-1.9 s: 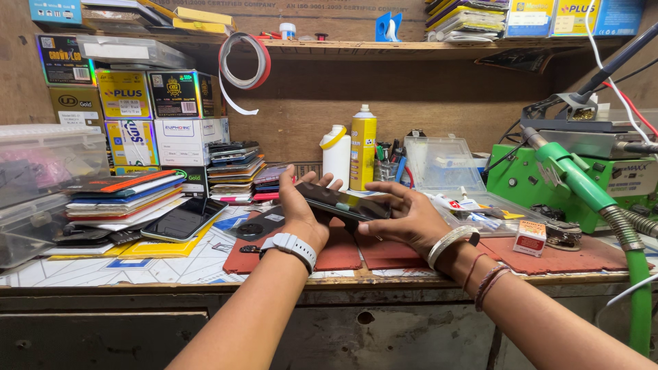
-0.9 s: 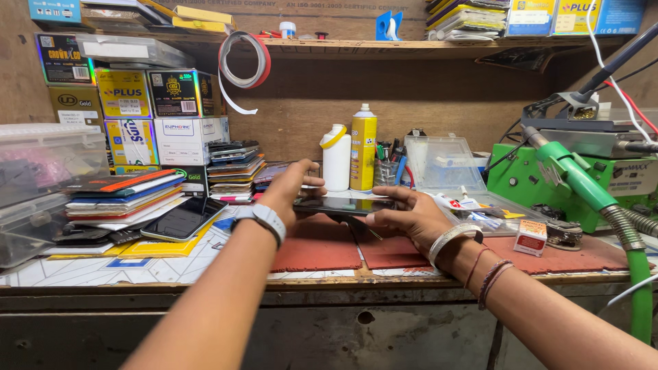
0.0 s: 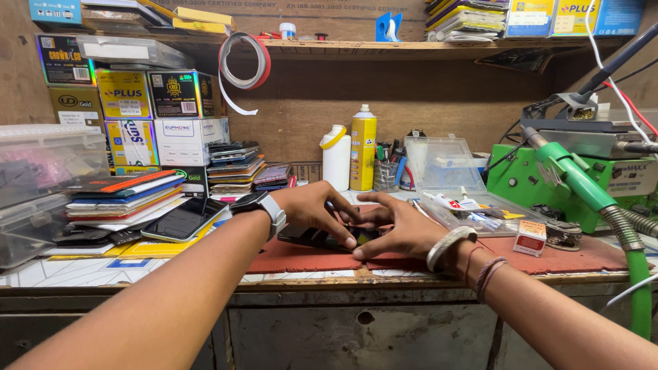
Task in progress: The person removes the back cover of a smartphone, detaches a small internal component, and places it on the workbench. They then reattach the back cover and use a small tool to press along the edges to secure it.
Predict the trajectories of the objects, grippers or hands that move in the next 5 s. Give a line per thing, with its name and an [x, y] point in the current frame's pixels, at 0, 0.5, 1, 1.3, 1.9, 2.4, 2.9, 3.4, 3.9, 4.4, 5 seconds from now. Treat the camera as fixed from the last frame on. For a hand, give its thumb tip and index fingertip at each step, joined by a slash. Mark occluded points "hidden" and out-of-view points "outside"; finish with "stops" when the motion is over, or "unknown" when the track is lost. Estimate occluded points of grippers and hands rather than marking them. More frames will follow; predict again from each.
black smartphone: [327, 237] [331, 239] [331, 239] [328, 224] [325, 229] [325, 230] [327, 231] [329, 233] [335, 226] stops
small thin metal pry tool: hidden hidden hidden hidden hidden hidden hidden hidden [380, 214] [379, 219] [377, 228]
left hand: [350, 246]/[355, 224] [350, 252]/[353, 231] [349, 252]/[352, 227] [347, 232]/[341, 218] [352, 240]/[336, 219] [351, 232]/[339, 220] [354, 221]/[338, 224] [353, 223]/[343, 219] [356, 240]/[346, 218] stops
right hand: [364, 256]/[359, 202] [388, 206]/[384, 202] [389, 233]/[382, 235] [380, 237]/[384, 238] [379, 236]/[393, 239] [382, 235]/[393, 235] [381, 235]/[390, 228] [376, 238]/[398, 240] [390, 210]/[388, 217] [390, 211]/[386, 216] [385, 217]/[383, 224]

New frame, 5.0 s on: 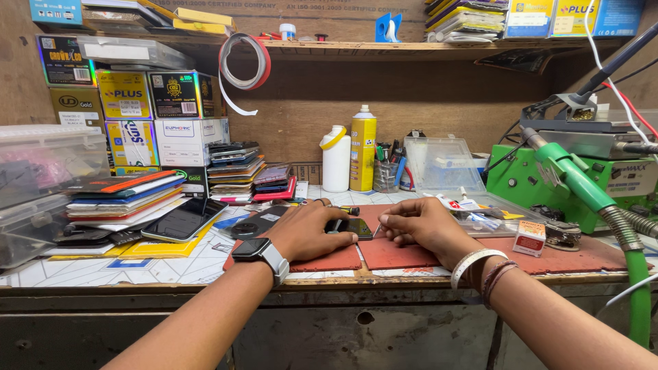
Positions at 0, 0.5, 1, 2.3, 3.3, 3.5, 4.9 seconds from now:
black smartphone: [334, 226] [335, 228] [338, 230] [336, 226] [340, 224] [340, 239] [320, 241]
small thin metal pry tool: [377, 228] [378, 232] [382, 230] [392, 221] stops
left hand: [354, 240]/[345, 216] [353, 242]/[349, 221] [354, 245]/[350, 220] [368, 230]/[368, 214] [362, 228]/[373, 211] [355, 241]/[365, 223] [346, 234]/[345, 230]
right hand: [385, 218]/[383, 225] [386, 221]/[386, 225] [387, 219]/[385, 223] [398, 210]/[397, 214] stops

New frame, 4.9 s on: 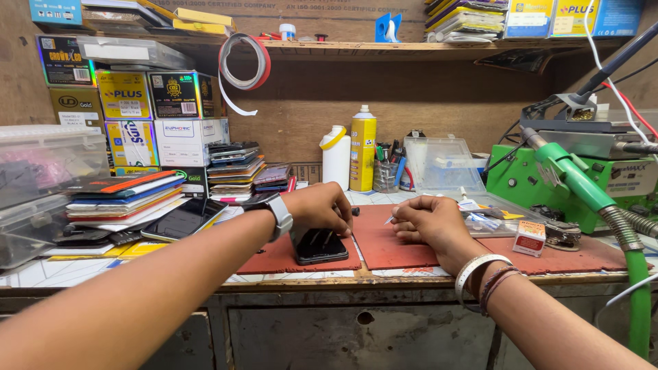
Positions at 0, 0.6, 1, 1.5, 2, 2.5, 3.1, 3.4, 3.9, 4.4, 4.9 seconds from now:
small thin metal pry tool: [390, 220] [388, 220] [389, 219] [388, 220] [387, 221] [374, 229] [372, 227] stops
left hand: [346, 235]/[345, 230] [351, 236]/[351, 231] [350, 238]/[350, 233] [351, 240]/[352, 227] [358, 243]/[352, 225] [335, 182]/[324, 190] [242, 138]/[238, 127] [242, 137]/[236, 126] [238, 134]/[228, 123] [239, 136]/[226, 121] [240, 118]/[235, 112]
right hand: [397, 210]/[398, 213] [396, 210]/[396, 214] [398, 209]/[398, 213] [398, 210]/[397, 213] [394, 211]/[395, 213] [382, 217]/[383, 221] [380, 215]/[380, 218] stops

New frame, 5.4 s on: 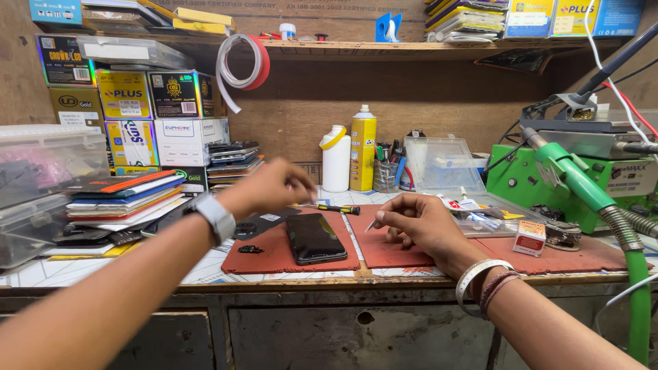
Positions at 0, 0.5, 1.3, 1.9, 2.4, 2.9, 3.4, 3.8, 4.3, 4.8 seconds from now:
small thin metal pry tool: [370, 225] [368, 229] [371, 224] [368, 225] [356, 245] [354, 246] [353, 244] [353, 242] [347, 237] [341, 242]
left hand: [313, 197]/[316, 194] [333, 263]/[325, 212] [297, 183]/[312, 174] [306, 183]/[317, 184] [345, 243]/[323, 218] [331, 239]/[327, 226] [330, 239]/[330, 224] [343, 241]/[329, 221] [328, 254]/[333, 218] [327, 254]/[337, 222]
right hand: [381, 214]/[383, 219] [380, 217]/[381, 222] [381, 214]/[384, 219] [381, 218]/[380, 218] [368, 246]/[364, 242] [366, 246]/[363, 243] [365, 243]/[362, 241] [364, 242]/[364, 241] [359, 236]/[351, 232] [350, 242]/[348, 241]

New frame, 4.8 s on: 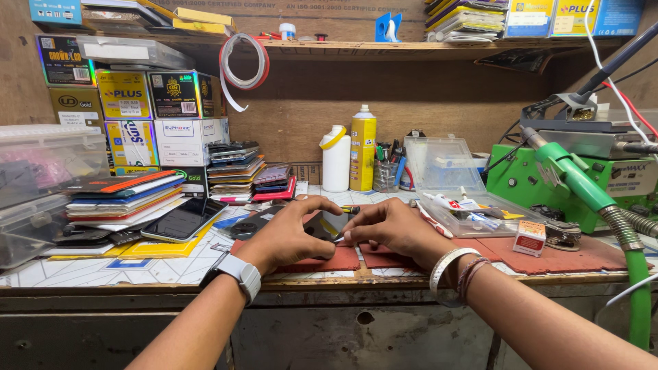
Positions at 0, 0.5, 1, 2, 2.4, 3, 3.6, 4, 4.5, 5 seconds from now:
small thin metal pry tool: [340, 239] [344, 238] [347, 234] [349, 235] [349, 235] [352, 235] [359, 230] [364, 228] [364, 229] [377, 219]
left hand: [327, 252]/[336, 219] [327, 249]/[338, 221] [330, 249]/[336, 218] [334, 243]/[318, 222] [334, 243]/[319, 222] [333, 244]/[319, 222] [333, 244]/[321, 227] [329, 244]/[323, 227] [317, 241]/[330, 221] [347, 242]/[347, 213]
right hand: [350, 239]/[348, 238] [354, 233]/[351, 236] [356, 226]/[353, 229] [357, 234]/[355, 236] [354, 234]/[353, 234] [361, 235]/[357, 232] [368, 230]/[363, 227] [372, 226]/[369, 223] [373, 226]/[369, 223] [388, 220]/[384, 214]

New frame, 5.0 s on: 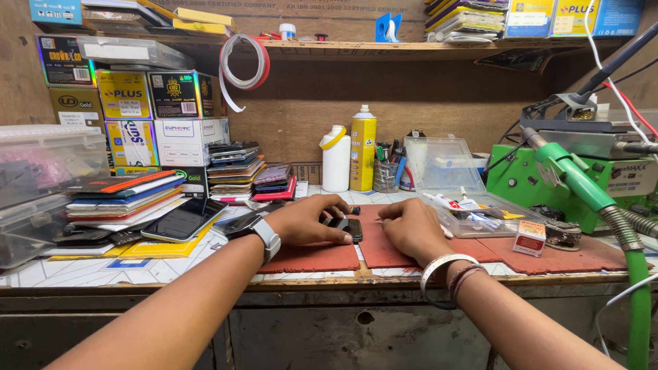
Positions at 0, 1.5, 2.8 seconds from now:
left hand: [348, 242]/[348, 214] [349, 229]/[351, 216] [355, 194]/[344, 206]
right hand: [389, 221]/[385, 215] [361, 241]/[366, 207] [361, 245]/[363, 213]

